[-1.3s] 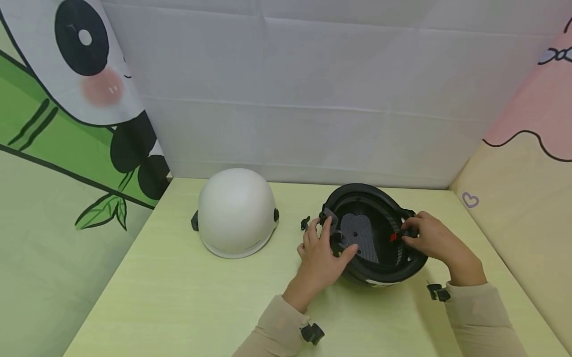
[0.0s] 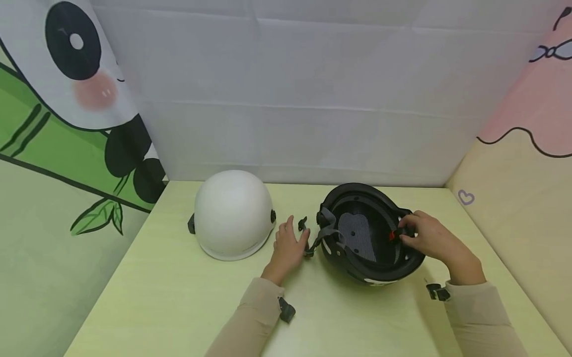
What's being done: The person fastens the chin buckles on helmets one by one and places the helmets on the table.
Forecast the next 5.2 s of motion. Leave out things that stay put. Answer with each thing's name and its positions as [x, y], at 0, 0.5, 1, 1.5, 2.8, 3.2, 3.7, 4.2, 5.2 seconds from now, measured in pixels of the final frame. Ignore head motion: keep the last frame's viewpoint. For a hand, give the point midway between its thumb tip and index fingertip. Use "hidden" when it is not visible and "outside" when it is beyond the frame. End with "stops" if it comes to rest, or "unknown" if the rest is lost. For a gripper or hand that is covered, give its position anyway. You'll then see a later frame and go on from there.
left hand: [293, 222] [293, 222] [295, 223] [296, 225] [290, 218] [291, 208] [302, 213] [311, 217] [317, 223]
right hand: [391, 233] [391, 232] [391, 232] [390, 230] [389, 222] [388, 219] [390, 218] [401, 228] [399, 234]

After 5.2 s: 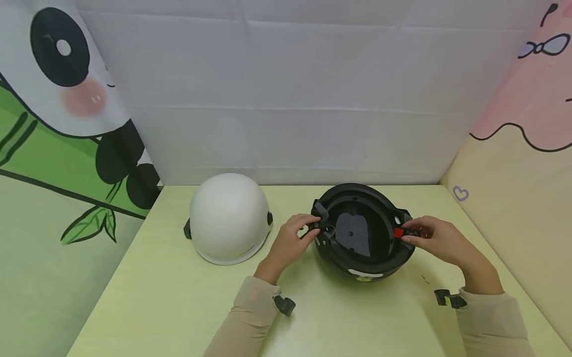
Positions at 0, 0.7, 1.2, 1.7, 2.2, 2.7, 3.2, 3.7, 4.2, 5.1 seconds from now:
left hand: [312, 225] [310, 220] [314, 212] [316, 204] [327, 202] [334, 202] [345, 205] [350, 207] [352, 210] [353, 213]
right hand: [394, 233] [396, 230] [394, 219] [387, 209] [382, 207] [380, 205] [377, 205] [372, 206] [368, 209] [359, 213]

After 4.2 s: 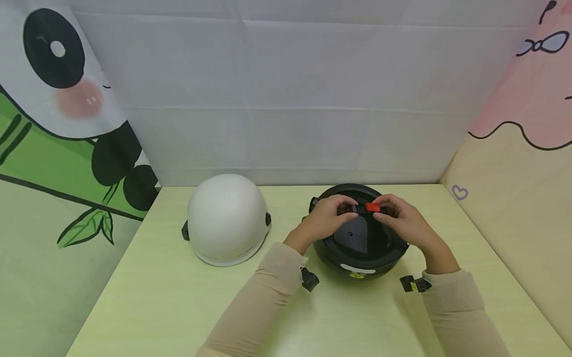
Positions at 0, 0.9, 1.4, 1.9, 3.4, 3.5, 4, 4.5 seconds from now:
left hand: [350, 210] [351, 213] [351, 214] [350, 213] [345, 213] [342, 212] [355, 219] [388, 237]
right hand: [365, 209] [357, 214] [357, 214] [357, 214] [383, 206] [386, 207] [392, 207] [392, 205]

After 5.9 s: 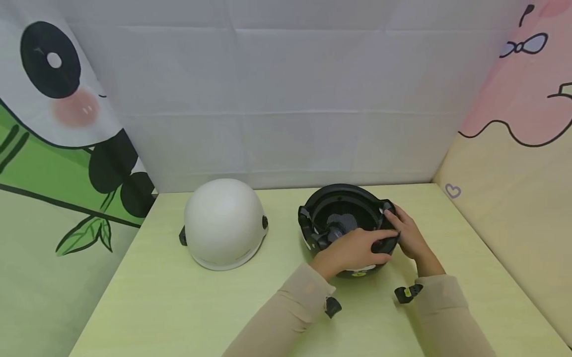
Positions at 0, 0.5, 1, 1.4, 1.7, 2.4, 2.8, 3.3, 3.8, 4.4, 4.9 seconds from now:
black helmet: [349, 230] [351, 232] [360, 230] [364, 231] [366, 229] [359, 229] [359, 230] [360, 228] stops
left hand: [385, 244] [381, 237] [376, 235] [373, 234] [366, 236] [353, 238] [356, 231] [355, 229] [356, 227] [366, 232] [355, 227]
right hand: [376, 206] [376, 195] [376, 189] [374, 187] [367, 186] [353, 187] [353, 187] [373, 193] [384, 204] [383, 208] [376, 200]

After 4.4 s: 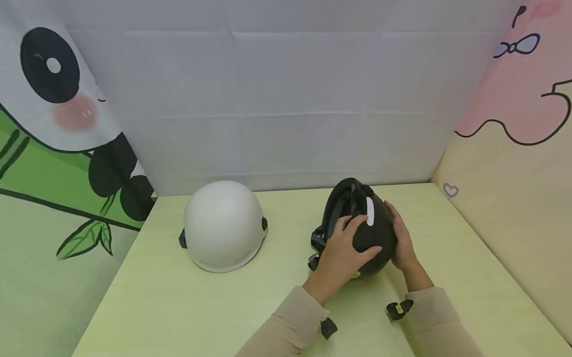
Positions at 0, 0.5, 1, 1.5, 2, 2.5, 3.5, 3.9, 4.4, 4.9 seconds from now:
black helmet: [357, 228] [360, 225] [361, 225] [356, 226] [349, 226] [344, 224] [342, 224] stops
left hand: [365, 231] [354, 226] [342, 225] [328, 226] [320, 229] [315, 230] [312, 224] [330, 208] [335, 208] [326, 205]
right hand: [382, 208] [375, 200] [363, 192] [348, 190] unknown

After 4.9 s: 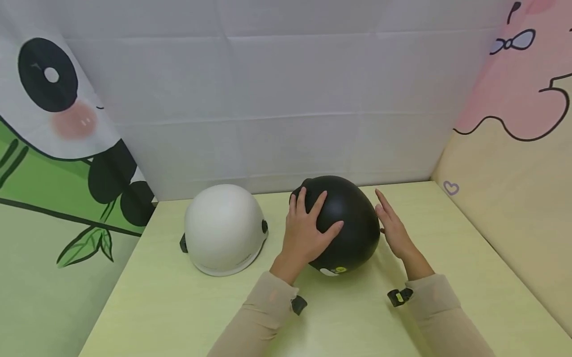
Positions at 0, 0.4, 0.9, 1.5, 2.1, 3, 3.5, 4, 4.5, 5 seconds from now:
black helmet: [336, 225] [333, 227] [343, 229] [332, 229] [330, 237] [332, 237] [349, 235] [358, 232] [371, 229] [383, 229]
left hand: [324, 206] [320, 208] [321, 211] [297, 214] [295, 221] [301, 221] [317, 218] [329, 216] [341, 214] [353, 211]
right hand: [367, 197] [356, 201] [356, 198] [330, 197] unknown

